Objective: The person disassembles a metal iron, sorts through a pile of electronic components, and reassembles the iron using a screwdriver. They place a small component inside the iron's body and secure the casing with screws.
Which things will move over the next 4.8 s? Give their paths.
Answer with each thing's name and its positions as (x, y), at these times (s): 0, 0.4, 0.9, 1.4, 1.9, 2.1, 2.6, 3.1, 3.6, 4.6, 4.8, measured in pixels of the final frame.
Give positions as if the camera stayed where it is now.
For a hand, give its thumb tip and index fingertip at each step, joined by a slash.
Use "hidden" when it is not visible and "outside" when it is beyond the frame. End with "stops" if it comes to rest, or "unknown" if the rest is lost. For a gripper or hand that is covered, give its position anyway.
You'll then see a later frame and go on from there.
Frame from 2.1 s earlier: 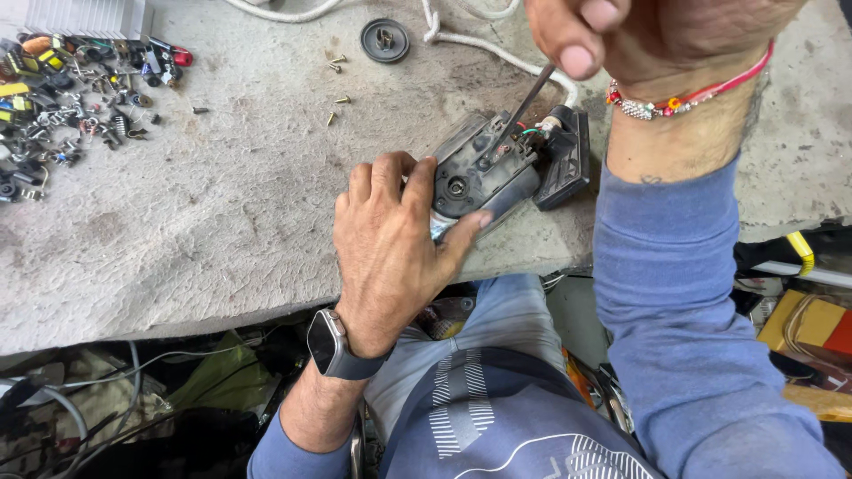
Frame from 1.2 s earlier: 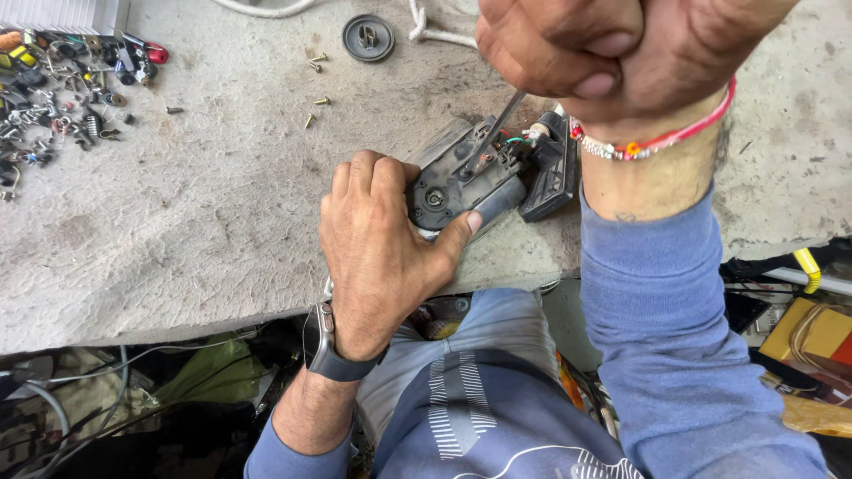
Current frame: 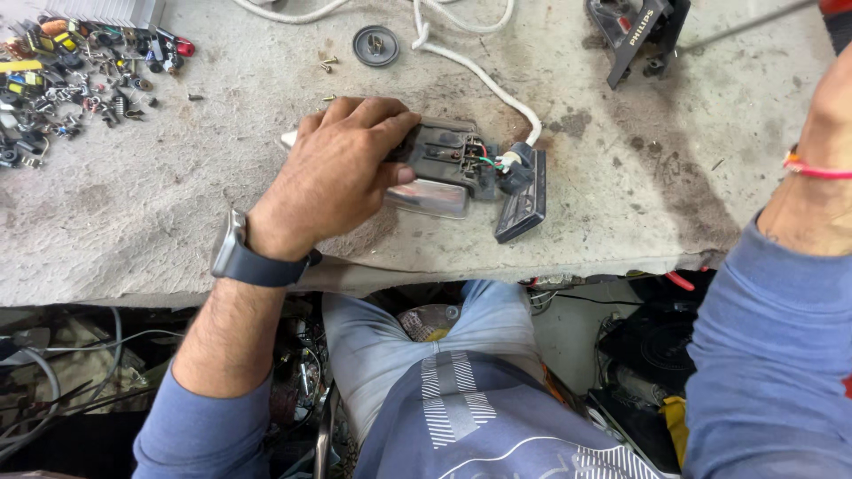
chrome iron base: (415, 162) (403, 151) (379, 144) (379, 144) (379, 144) (379, 144) (379, 144) (379, 144) (379, 144) (356, 172) (371, 175)
red-handled screwdriver: (812, 7) (702, 108) (680, 103) stops
black Philips iron handle: (636, 32) (636, 32) (636, 32) (636, 32) (642, 12) outside (376, 91) (381, 110) (383, 114) (445, 70) (395, 105)
black iron rear cover: (523, 196) (505, 197) (491, 196) (514, 203) (504, 213) stops
left hand: (407, 174)/(413, 115) (385, 156)/(415, 98) (468, 245)/(444, 225) (512, 248)/(498, 226) (366, 178)/(355, 163) (351, 166)/(341, 150) (304, 109)/(267, 53) (312, 111)/(279, 51) (339, 124)/(296, 45) (336, 101)/(310, 70) (328, 112)/(308, 78)
right hand: (707, 81)/(757, 62) (641, 165)/(669, 153) (531, 210)/(520, 147) (552, 198)/(512, 155) outside outside (451, 125)/(478, 69) (439, 144)/(465, 95) (440, 160)/(447, 92) (512, 69)/(547, 49) (466, 118)/(502, 88)

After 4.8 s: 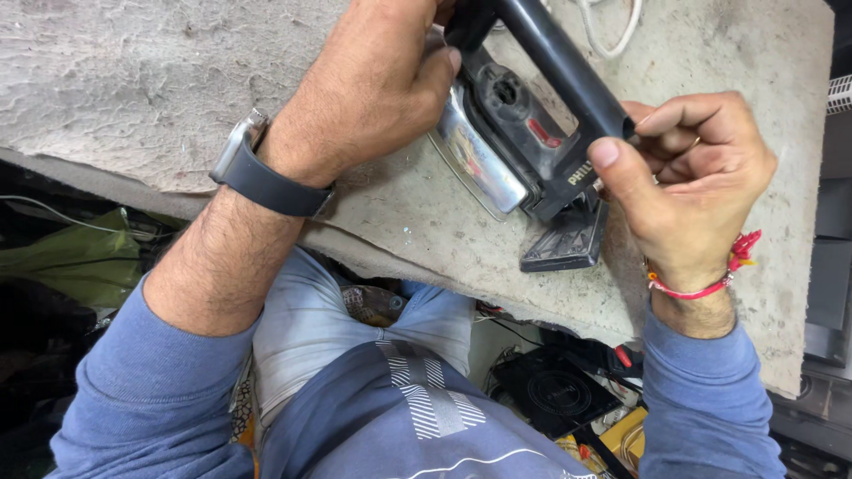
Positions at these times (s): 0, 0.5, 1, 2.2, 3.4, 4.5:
chrome iron base: (485, 153) (481, 161) (491, 159) (479, 170) stops
red-handled screwdriver: (754, 208) (754, 208) (754, 208) (754, 208) (807, 23) outside
black Philips iron handle: (546, 90) (539, 105) (542, 105) (543, 124) stops
small brass screw: (396, 4) (396, 4) (396, 4) (396, 4) hidden (552, 5)
left hand: (451, 57)/(458, 7) (466, 79)/(473, 11) (474, 70)/(475, 24) (405, 110)/outside outside (547, 14)/outside
right hand: (609, 140)/(655, 127) (572, 170)/(635, 101) (573, 186)/(635, 116) (696, 161)/(744, 91) outside/(849, 44) outside

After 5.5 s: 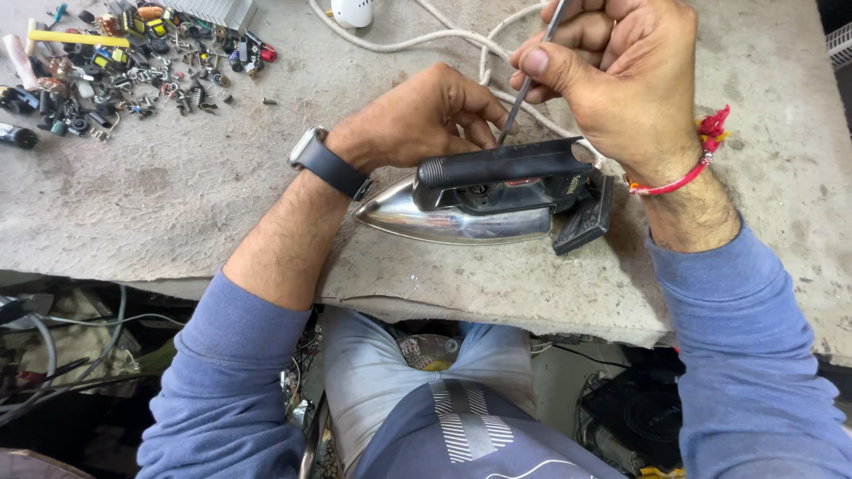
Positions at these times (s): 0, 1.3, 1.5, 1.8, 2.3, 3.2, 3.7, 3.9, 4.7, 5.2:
chrome iron base: (459, 220) (459, 220) (459, 220) (459, 220) (472, 209) (477, 219) (473, 220) (475, 219) (479, 222) (474, 215)
red-handled screwdriver: (546, 40) (556, 52) (565, 58) (561, 59) outside (608, 6) (597, 5) (598, 17) (592, 24) (606, 5)
left hand: (489, 158)/(515, 129) (476, 167)/(491, 151) (478, 168)/(490, 156) (470, 151)/(494, 132) (469, 207)/(498, 103) (472, 213)/(482, 136) (470, 214)/(479, 141) stops
right hand: (526, 42)/(545, 20) (516, 96)/(530, 52) (516, 94)/(528, 54) (523, 93)/(534, 55) outside outside outside outside outside outside

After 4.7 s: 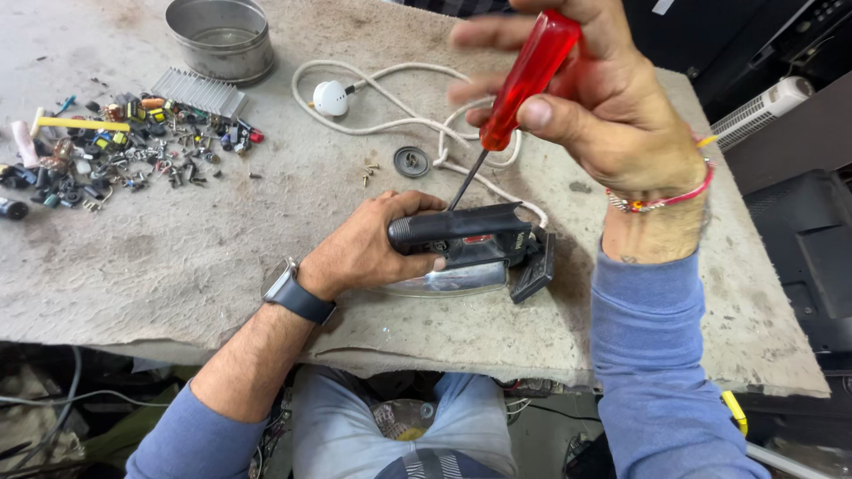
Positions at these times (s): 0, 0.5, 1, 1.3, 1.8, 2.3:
red-handled screwdriver: (503, 122) (505, 113) (505, 107) (490, 114) (508, 102) (490, 130)
right hand: (495, 91)/(522, 4) (493, 101)/outside (509, 97)/outside (465, 104)/outside (489, 87)/outside (479, 118)/(504, 72)

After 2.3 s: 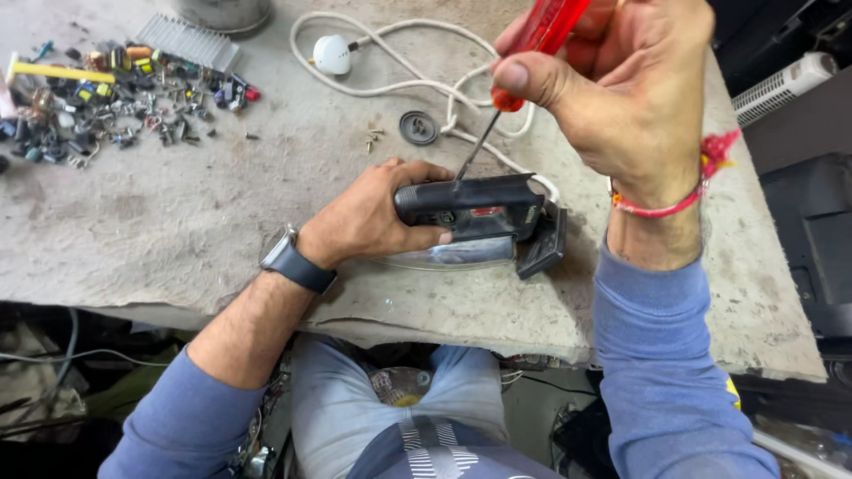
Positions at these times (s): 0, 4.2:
chrome iron base: (450, 251) (509, 238)
black Philips iron handle: (469, 202) (513, 190)
left hand: (441, 241)/(447, 179) (500, 237)/(489, 180)

